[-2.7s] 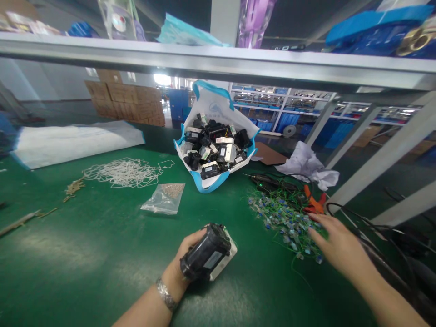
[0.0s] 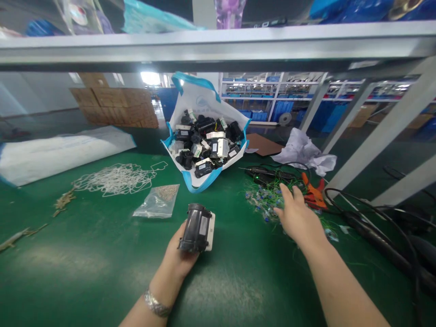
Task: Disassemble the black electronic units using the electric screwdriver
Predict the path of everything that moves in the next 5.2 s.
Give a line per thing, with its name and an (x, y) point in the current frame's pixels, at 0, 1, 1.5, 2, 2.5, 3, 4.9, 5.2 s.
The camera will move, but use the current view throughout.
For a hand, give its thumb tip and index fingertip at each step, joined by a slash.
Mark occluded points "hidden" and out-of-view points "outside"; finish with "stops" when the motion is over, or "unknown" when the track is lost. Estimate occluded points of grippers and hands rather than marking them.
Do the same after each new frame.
black electronic unit housing: (196, 229) (209, 225) (199, 216) (207, 219) (206, 220) (205, 219) (235, 256) (236, 252)
white cover with circuit board: (211, 232) (219, 226) (210, 225) (210, 241) (212, 240) (211, 238) hidden hidden
black electric screwdriver: (381, 244) (381, 244) (381, 244) (381, 244) (381, 244) (381, 244) (360, 247) (290, 210)
left hand: (192, 222)/(193, 221) (204, 227)/(205, 225) (194, 218)/(195, 214) (201, 222)/(203, 220) (202, 224)/(202, 218) (201, 223)/(201, 222) (233, 269)/(234, 246) (230, 267)/(230, 249)
right hand: (278, 205)/(281, 185) (216, 243)/(215, 252) (212, 243)/(215, 239) (217, 237)/(217, 237) (224, 235)/(221, 239) (219, 238)/(218, 243) (357, 231)/(371, 182) (255, 224)/(266, 195)

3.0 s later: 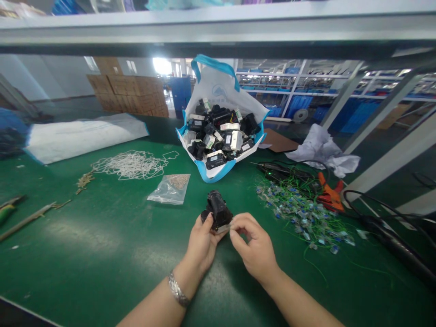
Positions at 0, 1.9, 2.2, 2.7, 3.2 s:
black electronic unit housing: (218, 210) (247, 248) stops
black electric screwdriver: (396, 243) (423, 249) (347, 204) (324, 198) (338, 222)
left hand: (214, 213)/(213, 212) (245, 260)/(246, 238) (241, 258)/(242, 241) (242, 258)/(243, 239) (239, 273)/(248, 235)
right hand: (234, 229)/(233, 234) (411, 235)/(435, 183) (279, 218)/(294, 189) (271, 213)/(280, 196) (286, 222)/(297, 197)

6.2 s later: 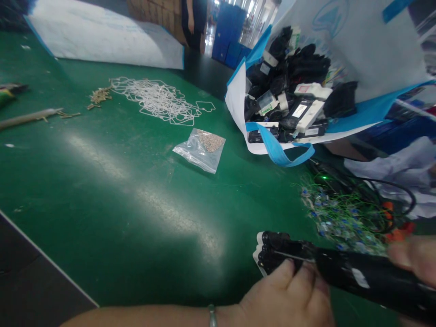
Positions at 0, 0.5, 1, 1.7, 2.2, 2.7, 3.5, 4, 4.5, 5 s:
black electronic unit housing: (279, 252) (290, 252) (274, 252) (278, 255) (277, 252) (283, 220) (282, 236) (282, 237) (283, 241) (274, 229)
white cover with circuit board: (258, 253) hidden hidden hidden hidden (298, 232) (301, 248) (301, 247) (305, 252) (315, 255)
left hand: (333, 325)/(324, 296) (270, 258)/(285, 242) (266, 256)/(274, 237) (271, 259)/(278, 243) (266, 260)/(277, 235) (288, 229)/(278, 214) (300, 259)/(282, 232) (304, 262)/(285, 237) (296, 269)/(284, 234) (294, 259)/(280, 227)

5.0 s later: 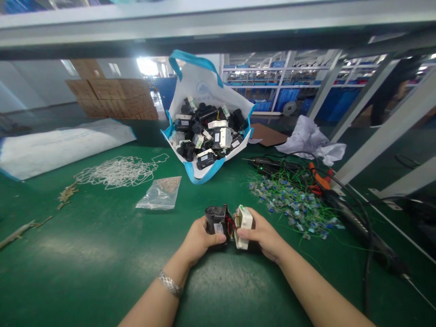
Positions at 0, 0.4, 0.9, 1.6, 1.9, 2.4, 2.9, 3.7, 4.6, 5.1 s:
black electronic unit housing: (217, 224) (211, 215) (214, 214) (213, 217) (211, 215) (208, 212) (201, 211) (204, 210) (213, 212) (213, 212)
white cover with circuit board: (243, 227) (245, 222) (232, 234) (232, 239) (221, 238) (224, 241) (220, 232) (223, 223) (229, 220) (233, 207)
thin white rubber gasket: hidden hidden hidden hidden hidden hidden hidden hidden (215, 225) (224, 232)
left hand: (229, 238)/(225, 221) (213, 221)/(214, 207) (209, 215)/(214, 205) (211, 217)/(216, 206) (208, 213)/(212, 207) (204, 209)/(207, 204) (195, 207)/(200, 204) (198, 208)/(194, 197) (212, 223)/(211, 227) (220, 234)/(221, 236)
right hand: (238, 232)/(239, 214) (246, 232)/(245, 209) (232, 206)/(229, 196) (227, 216)/(226, 213) (223, 243)/(220, 250) (241, 253)/(239, 250) (235, 250)/(227, 218) (227, 226)/(227, 202) (233, 217)/(232, 205) (243, 195)/(236, 203)

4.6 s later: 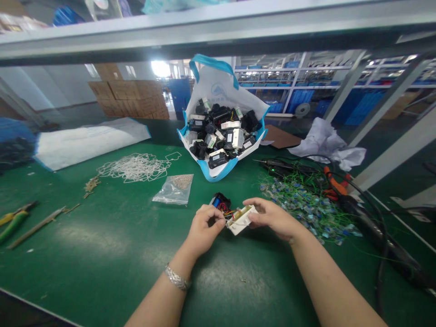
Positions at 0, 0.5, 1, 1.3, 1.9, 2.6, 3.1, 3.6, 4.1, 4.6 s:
black electronic unit housing: (220, 206) (220, 206) (220, 206) (220, 206) (220, 206) (220, 206) (220, 206) (220, 206) (226, 210) (142, 235)
white cover with circuit board: (242, 219) (245, 207) (246, 202) (248, 206) (249, 209) (247, 208) (250, 214) (254, 218) (250, 222) (171, 256)
thin white rubber gasket: (228, 222) (237, 230) (236, 232) (192, 242) hidden hidden hidden hidden hidden hidden
left hand: (226, 219)/(225, 223) (233, 231)/(234, 233) (234, 239)/(233, 244) (189, 222)/(188, 232) (204, 225)/(205, 227) (244, 281)/(245, 286) (200, 227)/(202, 231) (199, 201)/(201, 200) (229, 209)/(219, 201) (137, 219)/(138, 217)
right hand: (247, 215)/(244, 204) (255, 195)/(248, 203) (258, 194)/(247, 202) (255, 198)/(249, 203) (256, 198)/(248, 205) (256, 198)/(248, 205) (260, 202)/(251, 202) (259, 203)/(253, 204) (258, 209)/(246, 205) (221, 256)/(209, 232)

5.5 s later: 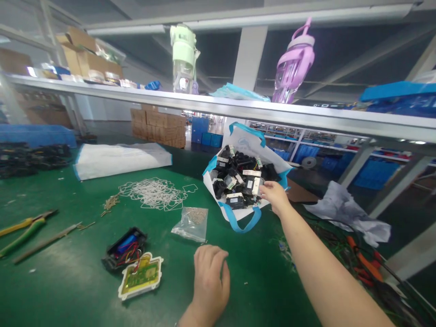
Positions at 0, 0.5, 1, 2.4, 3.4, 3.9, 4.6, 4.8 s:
white cover with circuit board: (141, 277) (141, 277) (141, 277) (141, 277) outside outside outside outside
black electric screwdriver: outside outside outside outside outside (268, 304) (224, 324) (219, 323)
black and white electronic unit: (254, 185) (256, 184) hidden (251, 265) stops
left hand: (219, 259)/(226, 254) (222, 255)/(226, 244) (224, 258)/(229, 249) (142, 282)/(131, 265) outside/(190, 319) outside outside outside

